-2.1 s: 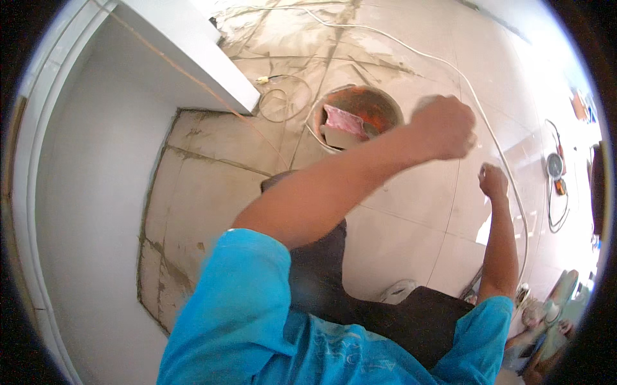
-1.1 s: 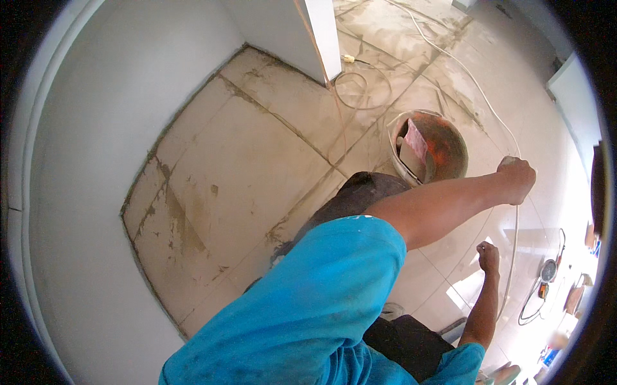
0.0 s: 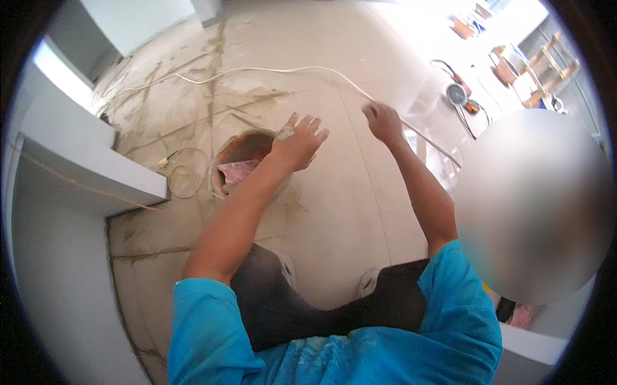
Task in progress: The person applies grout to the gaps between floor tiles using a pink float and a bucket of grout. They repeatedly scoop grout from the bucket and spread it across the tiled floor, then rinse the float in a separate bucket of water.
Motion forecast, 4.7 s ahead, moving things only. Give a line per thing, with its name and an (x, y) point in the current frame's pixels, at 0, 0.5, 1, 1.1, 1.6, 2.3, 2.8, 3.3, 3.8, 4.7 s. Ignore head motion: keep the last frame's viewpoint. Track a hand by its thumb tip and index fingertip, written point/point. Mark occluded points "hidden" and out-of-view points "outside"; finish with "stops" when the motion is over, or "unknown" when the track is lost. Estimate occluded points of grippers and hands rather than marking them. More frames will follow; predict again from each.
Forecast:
orange grout bucket with pink sponge float: (248, 162) (248, 162) (248, 162) (248, 162) (248, 162) (252, 147) (275, 109) (255, 39) outside outside
left hand: (311, 153)/(323, 131) (357, 182)/(357, 171) (344, 172)/(348, 164) (321, 147)/(324, 137) (209, 167)/(199, 167) (228, 106)/(223, 110) (241, 66)/(236, 69) outside/(218, 0) outside outside
right hand: (364, 113)/(364, 113) (304, 143)/(308, 139) (318, 130)/(324, 123) (340, 125)/(343, 117) (316, 127)/(311, 116) (313, 187)/(314, 184) (334, 161)/(332, 162) (452, 187)/(448, 194) (523, 328)/(520, 323) (475, 16)/(475, 21)

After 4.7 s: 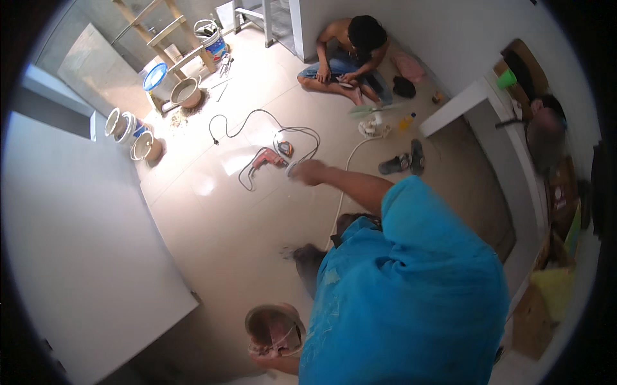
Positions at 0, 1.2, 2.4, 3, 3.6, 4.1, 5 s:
orange grout bucket with pink sponge float: (275, 329) (112, 181) (151, 118) (166, 116) stops
left hand: (251, 352)/(250, 349) (93, 184)/(96, 186) (143, 111)/(143, 115) (154, 111)/(153, 112) (191, 95)/(196, 97) (194, 97)/(198, 99) (196, 93)/(199, 96)
right hand: (302, 182)/(299, 180) (192, 120)/(195, 117) (181, 82)/(184, 84) (182, 107)/(182, 104) (193, 95)/(194, 97) stops

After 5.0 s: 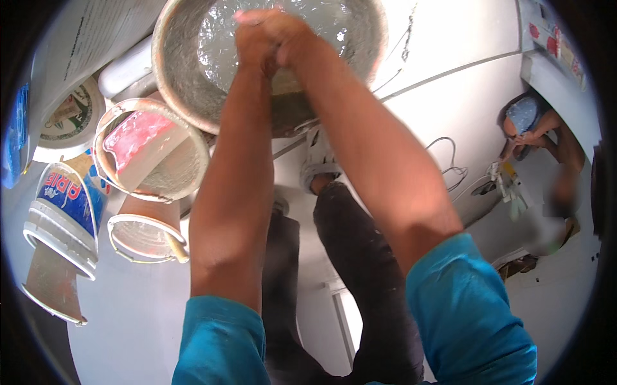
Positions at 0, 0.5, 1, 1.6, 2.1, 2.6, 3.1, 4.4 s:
cement-stained water bucket with wire handle: (270, 53) (270, 53) (270, 53) (270, 53) (270, 53) (247, 73) (274, 113) (217, 219)
left hand: (268, 16)/(275, 20) (240, 21)/(256, 20) (264, 29)/(274, 27) (286, 43)/(271, 35) (231, 69)/(201, 59) (290, 162)/(286, 154) (362, 168)/(368, 144) (288, 260)/(305, 242)
right hand: (238, 24)/(245, 19) (231, 45)/(239, 31) outside/(269, 11) (295, 10)/outside (405, 23)/(437, 11) (362, 58)/(384, 3) outside outside

